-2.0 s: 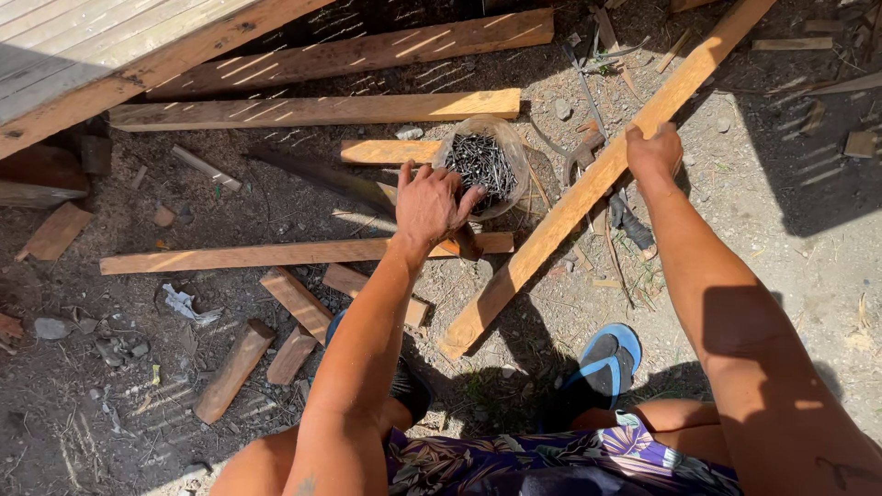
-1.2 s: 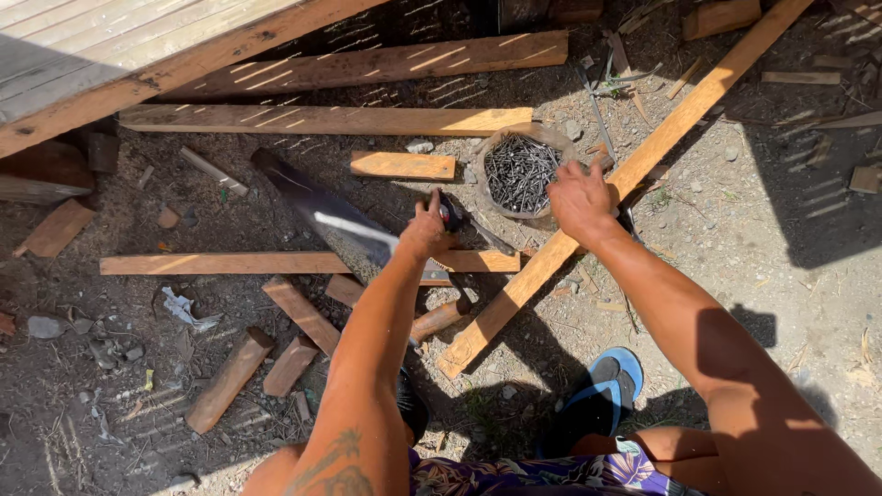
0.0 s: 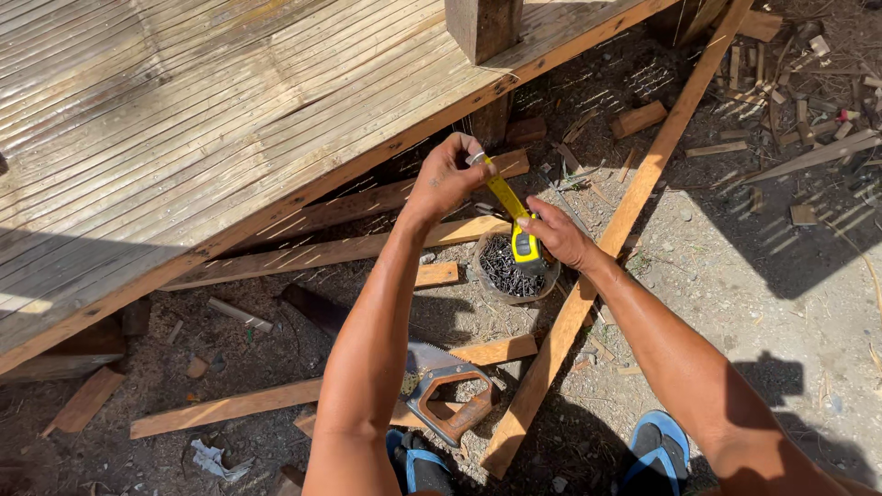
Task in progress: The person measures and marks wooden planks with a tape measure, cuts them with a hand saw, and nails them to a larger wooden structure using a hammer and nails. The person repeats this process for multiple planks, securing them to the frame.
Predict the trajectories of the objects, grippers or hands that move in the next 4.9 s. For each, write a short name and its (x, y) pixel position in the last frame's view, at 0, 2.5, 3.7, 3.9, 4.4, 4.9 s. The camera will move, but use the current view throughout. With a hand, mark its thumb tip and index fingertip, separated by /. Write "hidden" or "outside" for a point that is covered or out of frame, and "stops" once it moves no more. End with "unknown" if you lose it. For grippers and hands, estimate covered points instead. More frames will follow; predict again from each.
yellow and black tape measure: (525, 244) (511, 151) (515, 156) (514, 151) stops
left hand: (491, 167)/(478, 158) (481, 1)/(471, 18) (488, 1)/(474, 20) (481, 10)/(469, 22) (492, 14)/(480, 27) (488, 15)/(478, 26)
right hand: (529, 225)/(529, 207) (512, 110)/(497, 124) (513, 118)/(498, 134) (514, 116)/(501, 131) stops

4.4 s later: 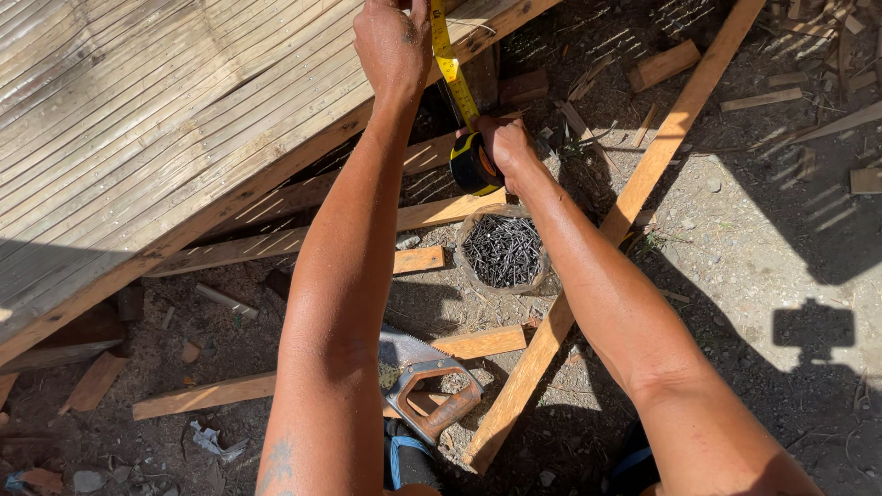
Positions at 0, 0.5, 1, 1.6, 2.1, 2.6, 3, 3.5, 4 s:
long wooden plank: (624, 214) (624, 214) (624, 214) (624, 214) (624, 214) (624, 214) (579, 240) (427, 266) (446, 343)
yellow and black tape measure: (475, 164) (469, 163) (473, 165) (491, 166) (481, 223) (459, 289) (431, 348) (400, 347) (364, 430)
left hand: outside/(412, 2) outside/(408, 2) outside/(416, 11) (429, 40)/(431, 39) (399, 178)/(402, 178) (461, 357)/(455, 355) (468, 409)/(459, 380) (283, 464)/(268, 430) outside
right hand: (465, 115)/(454, 129) (470, 121)/(458, 135) (466, 118)/(454, 134) (477, 106)/(476, 128) (469, 174)/(464, 195) (430, 262)/(433, 279) (401, 321)/(408, 325) (355, 329)/(369, 331) (326, 428)/(343, 425)

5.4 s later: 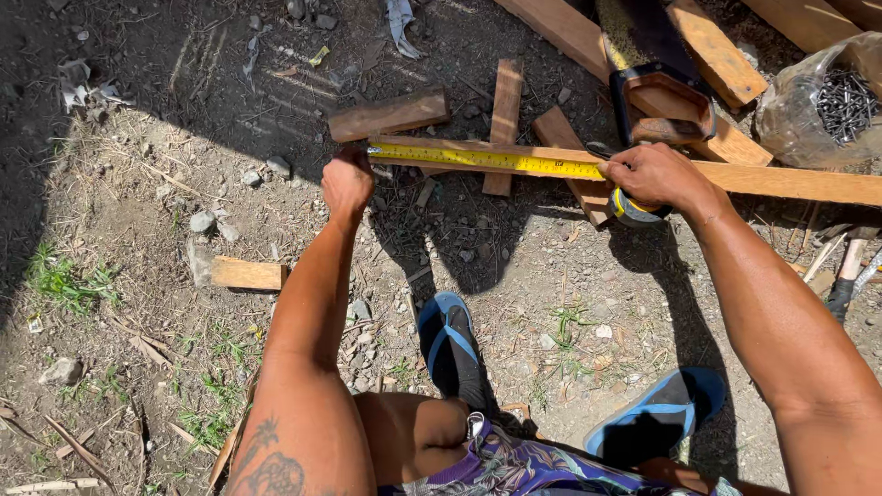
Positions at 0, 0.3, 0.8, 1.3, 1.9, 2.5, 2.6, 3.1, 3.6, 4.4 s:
long wooden plank: (689, 176) (684, 184) (669, 179) (668, 187) (669, 188) (667, 185) (671, 185) (701, 190) (714, 205) (729, 176)
hand saw: (641, 41) (641, 41) (641, 41) (641, 41) (641, 41) (641, 41) (641, 41) (683, 28) (768, 172) (773, 199)
yellow and black tape measure: (637, 205) (603, 213) (589, 207) (587, 215) (588, 217) (591, 284) (598, 295) stops
left hand: (358, 157)/(356, 156) (412, 143)/(414, 129) (556, 158)/(530, 159) (561, 165)/(529, 155) (557, 171)/(541, 168) (567, 165)/(534, 160) (566, 166)/(532, 160) (573, 164)/(537, 156) (686, 171)/(643, 166) (693, 168)/(638, 152)
right hand: (595, 170)/(598, 175) (587, 171)/(591, 173) (592, 165)/(613, 178) (591, 169)/(610, 182) (587, 182)/(607, 194) (579, 240)/(589, 234) (594, 208)/(603, 204) (662, 126)/(673, 123) (721, 254)/(729, 262) (710, 299)/(714, 304)

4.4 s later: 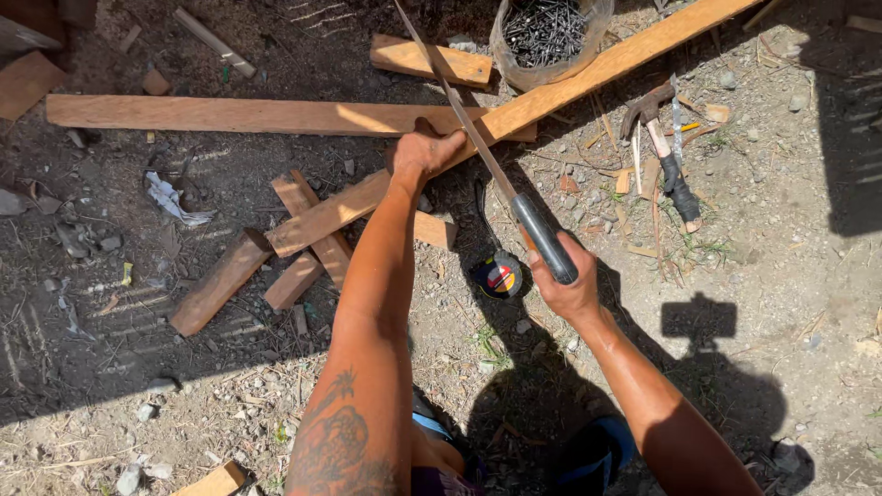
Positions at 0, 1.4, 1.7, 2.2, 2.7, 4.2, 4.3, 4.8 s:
long wooden plank: (551, 96) (557, 100) (561, 109) (552, 101) (558, 95) (552, 102) (550, 102) (568, 117)
hand saw: (482, 149) (508, 186) (484, 144) (517, 204) (487, 141) (512, 215) (476, 124) (488, 154)
left hand: (465, 138)/(426, 150) (444, 154)/(443, 137) (446, 157)/(444, 138) (442, 147)/(441, 132) (438, 149)/(438, 131) (449, 174)/(444, 127) (449, 177)/(445, 129) (459, 181)/(463, 131)
right hand: (531, 251)/(540, 252) (549, 276)/(542, 244) (535, 243)/(530, 227) (546, 263)/(541, 240) (527, 234)/(526, 229) (533, 258)/(532, 256) (525, 245)/(527, 249) (525, 241)/(528, 242)

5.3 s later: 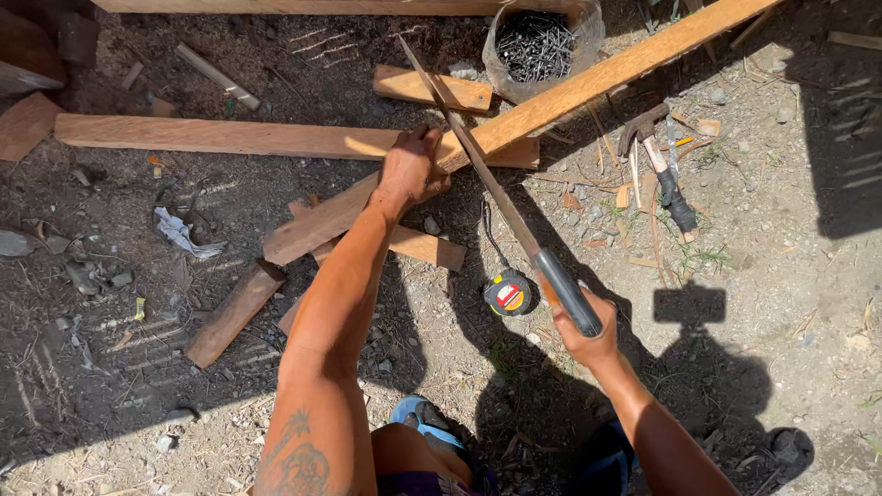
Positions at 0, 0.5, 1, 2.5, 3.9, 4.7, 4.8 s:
long wooden plank: (554, 103) outside stops
short sawn wooden piece: hidden (337, 209) (449, 1) outside outside outside outside
hand saw: (499, 197) (389, 226) (362, 164) stops
claw hammer with taped handle: (661, 168) (661, 168) (661, 168) (669, 154) outside outside outside
left hand: (438, 184)/(436, 155) (363, 173)/(349, 75) outside outside outside outside outside
right hand: (542, 291)/(540, 281) (435, 268)/(430, 224) (480, 78)/(484, 39) (657, 154)/(665, 155) outside outside outside

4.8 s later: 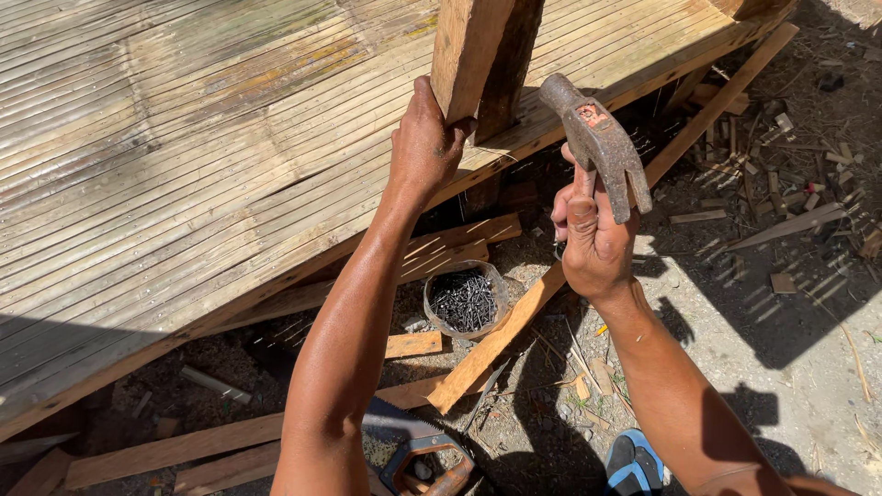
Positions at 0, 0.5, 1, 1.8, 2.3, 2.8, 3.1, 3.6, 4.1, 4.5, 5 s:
short sawn wooden piece: (466, 62) (448, 81) (533, 93) (512, 96) (507, 96) (508, 100) (507, 100) (514, 97) (503, 99) (501, 98) (497, 87)
claw hammer with taped handle: (586, 176) (588, 176) (638, 189) (630, 215) (574, 221) (608, 195) (599, 192) (583, 198) (603, 192) (598, 198) (575, 210)
left hand: (469, 121)/(435, 83) (459, 123)/(425, 92) (543, 121)/(513, 96) (514, 112)/(477, 87) (522, 112)/(478, 90) (521, 118)/(475, 91) (521, 121)/(473, 86) (521, 112)/(474, 55) (524, 115)/(479, 60) (521, 120)/(476, 62) (517, 127)/(482, 71)
right hand: (580, 197)/(569, 148) (586, 197)/(573, 154) (645, 197)/(623, 165) (644, 189)/(623, 181) (585, 198)/(570, 195) (599, 180)/(587, 185) (601, 171)/(588, 177) (591, 185)/(583, 192) (592, 175)/(588, 186) (582, 186)/(575, 195) (570, 185)/(568, 172)

